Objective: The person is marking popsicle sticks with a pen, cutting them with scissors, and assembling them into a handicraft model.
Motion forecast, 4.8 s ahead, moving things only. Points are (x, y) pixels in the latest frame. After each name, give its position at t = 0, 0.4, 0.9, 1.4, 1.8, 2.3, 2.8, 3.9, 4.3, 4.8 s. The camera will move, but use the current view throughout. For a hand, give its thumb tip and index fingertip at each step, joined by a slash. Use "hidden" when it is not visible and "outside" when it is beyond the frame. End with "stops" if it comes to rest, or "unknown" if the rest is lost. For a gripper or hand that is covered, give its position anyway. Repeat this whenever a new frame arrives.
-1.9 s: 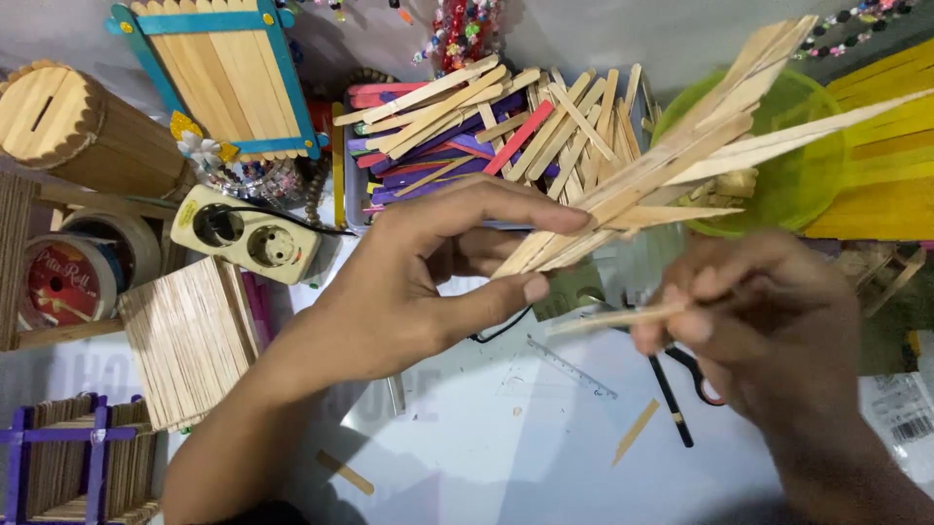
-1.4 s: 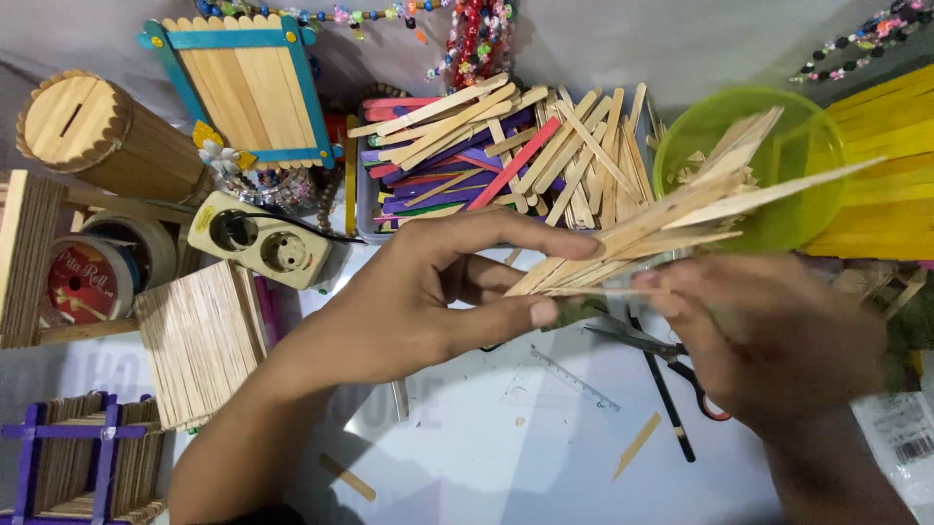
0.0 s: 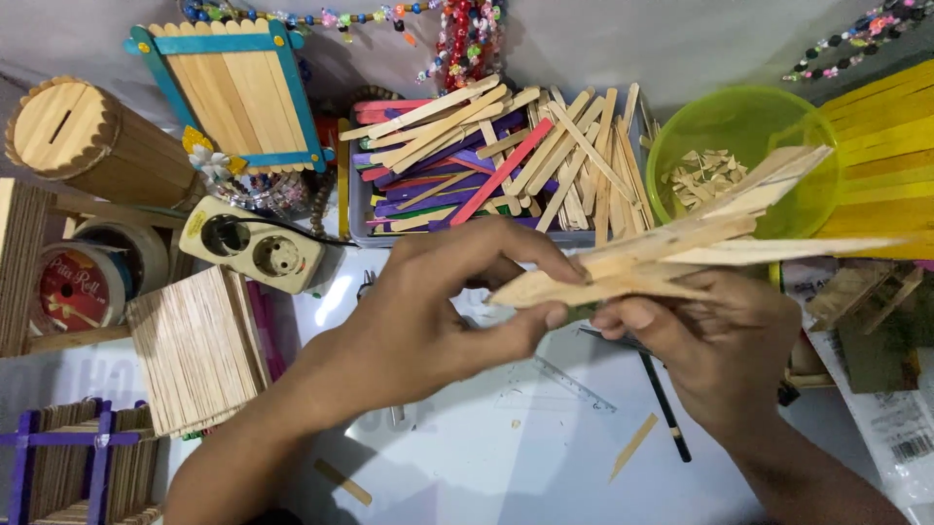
popsicle-stick airplane model: (664, 251) (671, 246) (695, 254) (693, 257) (685, 258) (675, 261) (666, 258) (643, 259) (629, 261) (611, 272)
short cut popsicle stick: (584, 296) (583, 297) (584, 298) (584, 301) (581, 307) (590, 311) (590, 317) (580, 322) (580, 313) (578, 313)
left hand: (563, 315)/(573, 277) (572, 314)/(585, 282) (574, 316)/(597, 259) (573, 323)/(593, 272) (571, 332)/(585, 278) (562, 322)/(581, 284) (566, 319)/(579, 291) (558, 320)/(562, 304) (560, 325)/(555, 305) (562, 326)/(541, 307)
right hand: (620, 291)/(608, 300) (626, 288)/(633, 252) (635, 297)/(639, 271) (637, 296)/(659, 338) (631, 291)/(635, 294) (638, 303)/(645, 305) (630, 305)/(629, 287) (612, 311)/(625, 274) (606, 310)/(610, 260) (599, 307)/(613, 278)

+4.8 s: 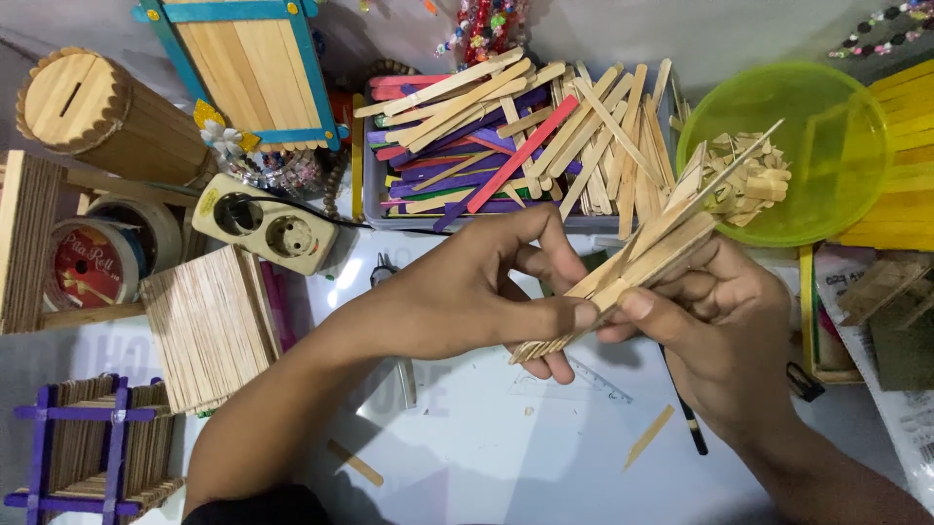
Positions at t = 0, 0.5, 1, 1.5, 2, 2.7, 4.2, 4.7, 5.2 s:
popsicle-stick airplane model: (639, 260) (647, 262) (683, 259) (680, 260) (676, 261) (652, 268) (654, 235) (638, 263) (591, 333)
short cut popsicle stick: (601, 302) (603, 310) (616, 332) (617, 330) (612, 333) (598, 337) hidden hidden (737, 407)
left hand: (588, 316)/(565, 295) (589, 329)/(566, 295) (588, 338)/(610, 310) (576, 360)/(600, 302) (577, 355)/(597, 310) (567, 354)/(585, 315) (600, 327)/(577, 283) (554, 309)/(578, 251) (494, 322)/(546, 312)
right hand: (623, 296)/(638, 266) (624, 303)/(647, 292) (644, 301)/(647, 303) (649, 301)/(676, 264) (636, 308)/(670, 265) (624, 309)/(650, 272) (619, 314)/(640, 305) (815, 417)/(834, 402) (761, 418)/(743, 403)

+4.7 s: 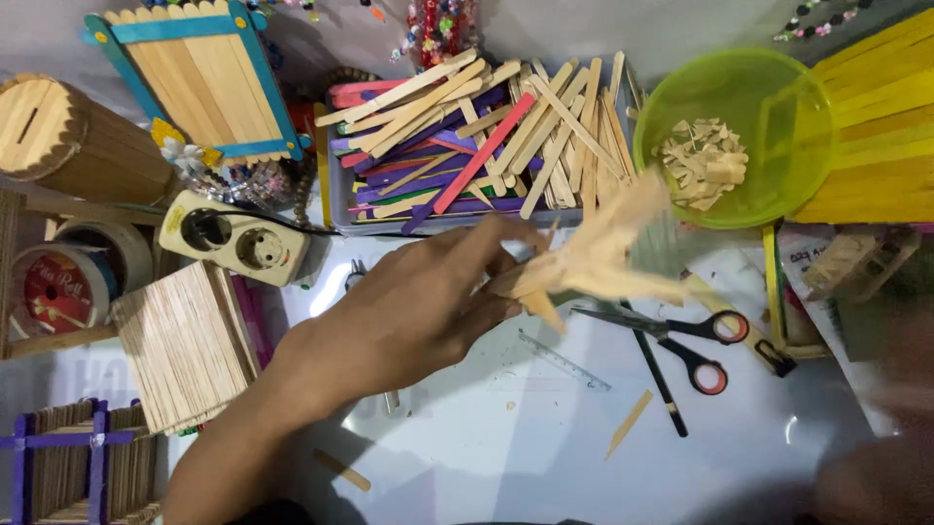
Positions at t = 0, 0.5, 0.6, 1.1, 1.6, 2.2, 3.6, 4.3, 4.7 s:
popsicle-stick airplane model: (591, 255) (562, 328) (570, 326) (610, 332) stops
short cut popsicle stick: hidden (706, 390) (642, 373) (595, 320) (598, 314) (581, 328) (603, 331) (575, 308) (563, 295)
black and red scissors: (657, 328) (657, 328) (657, 328) (657, 328) (677, 317) (773, 376) (640, 365) (606, 338) (595, 326)
left hand: (516, 306)/(536, 247) (468, 322)/(518, 309) (492, 331)/(538, 310) (588, 330)/(591, 328) (588, 323)/(589, 321) (576, 337)/(606, 316) (593, 344)/(630, 318) (548, 315)/(597, 286) (534, 302)/(586, 276)
right hand: (788, 394)/(803, 379) (728, 398)/(711, 385) (667, 371)/(687, 356) (684, 377)/(667, 342) (730, 360)/(686, 315) (762, 466)/(779, 361) (621, 469)/(620, 370) (601, 445)/(579, 335) (589, 433)/(576, 331)

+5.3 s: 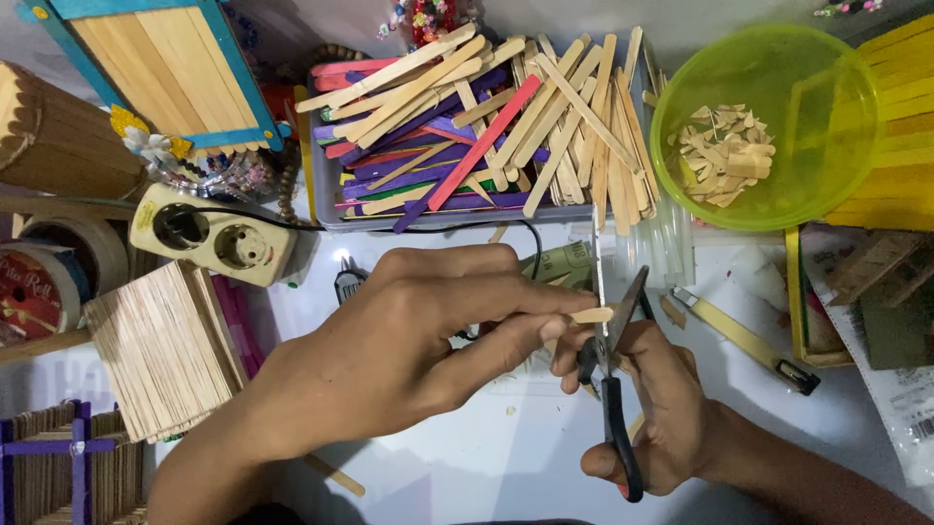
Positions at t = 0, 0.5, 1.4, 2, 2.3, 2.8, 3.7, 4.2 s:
short cut popsicle stick: (574, 318) (574, 320) (577, 325) (575, 325) (576, 325) (570, 315) (605, 355) (600, 342)
black and red scissors: (606, 350) (605, 353) (605, 357) (605, 357) (606, 357) (736, 321) (640, 368) (632, 365)
left hand: (542, 327)/(597, 296) (540, 327)/(599, 296) (541, 334)/(601, 304) (539, 335)/(602, 299) (543, 338)/(601, 306) (536, 322)/(587, 294) (575, 368)/(635, 335) (570, 354)/(626, 319)
right hand: (594, 460)/(582, 344) (589, 460)/(581, 338) (589, 464)/(588, 340) (585, 465)/(588, 341) (586, 463)/(586, 342) (657, 432)/(657, 316) (617, 495)/(624, 350) (613, 488)/(619, 355)

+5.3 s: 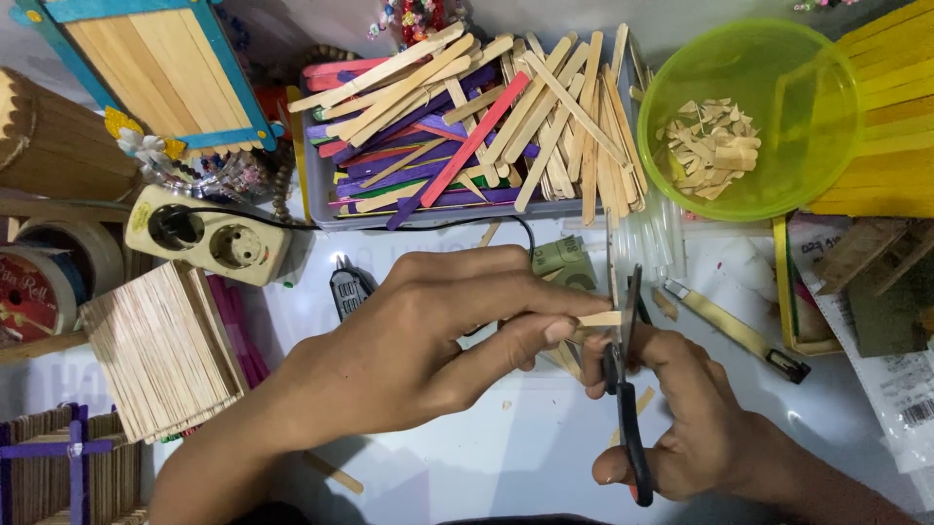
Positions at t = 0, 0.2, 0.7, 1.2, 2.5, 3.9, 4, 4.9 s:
popsicle-stick airplane model: (569, 353) (569, 353) (569, 353) (582, 338) (664, 273) (678, 245) (673, 243) (682, 253)
short cut popsicle stick: (590, 321) (590, 320) (575, 316) hidden (647, 372) (594, 296) stops
black and red scissors: (620, 351) (621, 351) (718, 349) (710, 329) (774, 372) stops
left hand: (559, 330)/(610, 297) (558, 328)/(608, 296) (552, 323)/(565, 307) (563, 343)/(561, 339) (559, 314)/(592, 265) (564, 320)/(584, 285) (560, 314)/(577, 280) (553, 305)/(567, 284)
right hand: (603, 469)/(606, 340) (601, 466)/(606, 334) (720, 417)/(738, 338) (679, 390)/(670, 339) (716, 430)/(670, 389) (635, 318)/(638, 297) (633, 300)/(650, 287) (635, 301)/(623, 262)

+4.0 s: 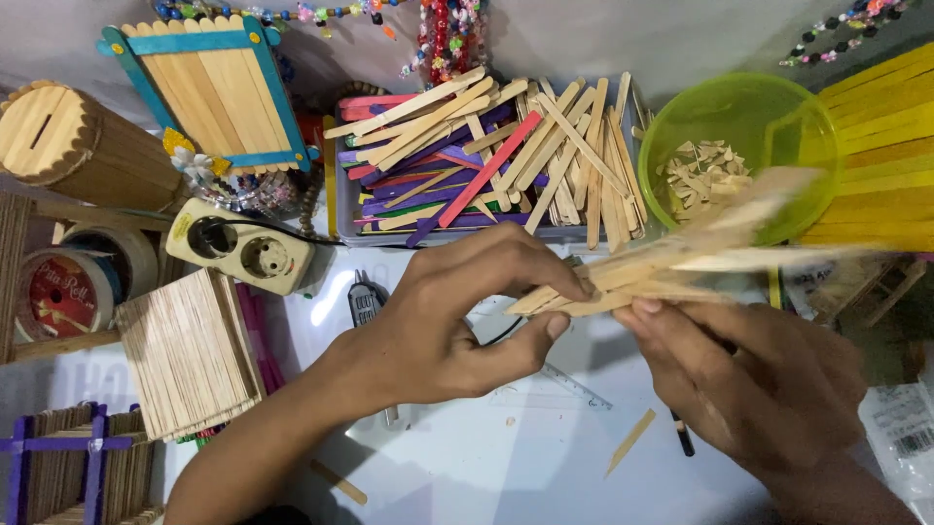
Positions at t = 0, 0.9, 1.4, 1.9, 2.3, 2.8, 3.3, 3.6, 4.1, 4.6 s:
popsicle-stick airplane model: (664, 260) (674, 273) (667, 268) (683, 265) (689, 271) (698, 274) (676, 273) (668, 275) (649, 281) (646, 281)
short cut popsicle stick: (595, 306) (595, 306) (598, 303) (582, 306) (587, 310) (589, 314) (589, 313) (582, 323) (558, 326) (557, 327)
left hand: (565, 321)/(580, 291) (559, 313)/(572, 293) (578, 322)/(582, 280) (582, 325)/(598, 263) (573, 324)/(594, 268) (525, 326)/(601, 274) (552, 315)/(595, 270) (544, 335)/(589, 277) (517, 340)/(569, 287) (508, 343)/(568, 286)
right hand: (632, 317)/(646, 303) (633, 317)/(623, 282) (626, 306)/(610, 294) (618, 301)/(613, 300) (624, 305)/(629, 298) (636, 307)/(662, 310) (618, 308)/(619, 311) (615, 316)/(625, 316) (603, 332)/(625, 282) (603, 327)/(628, 280)

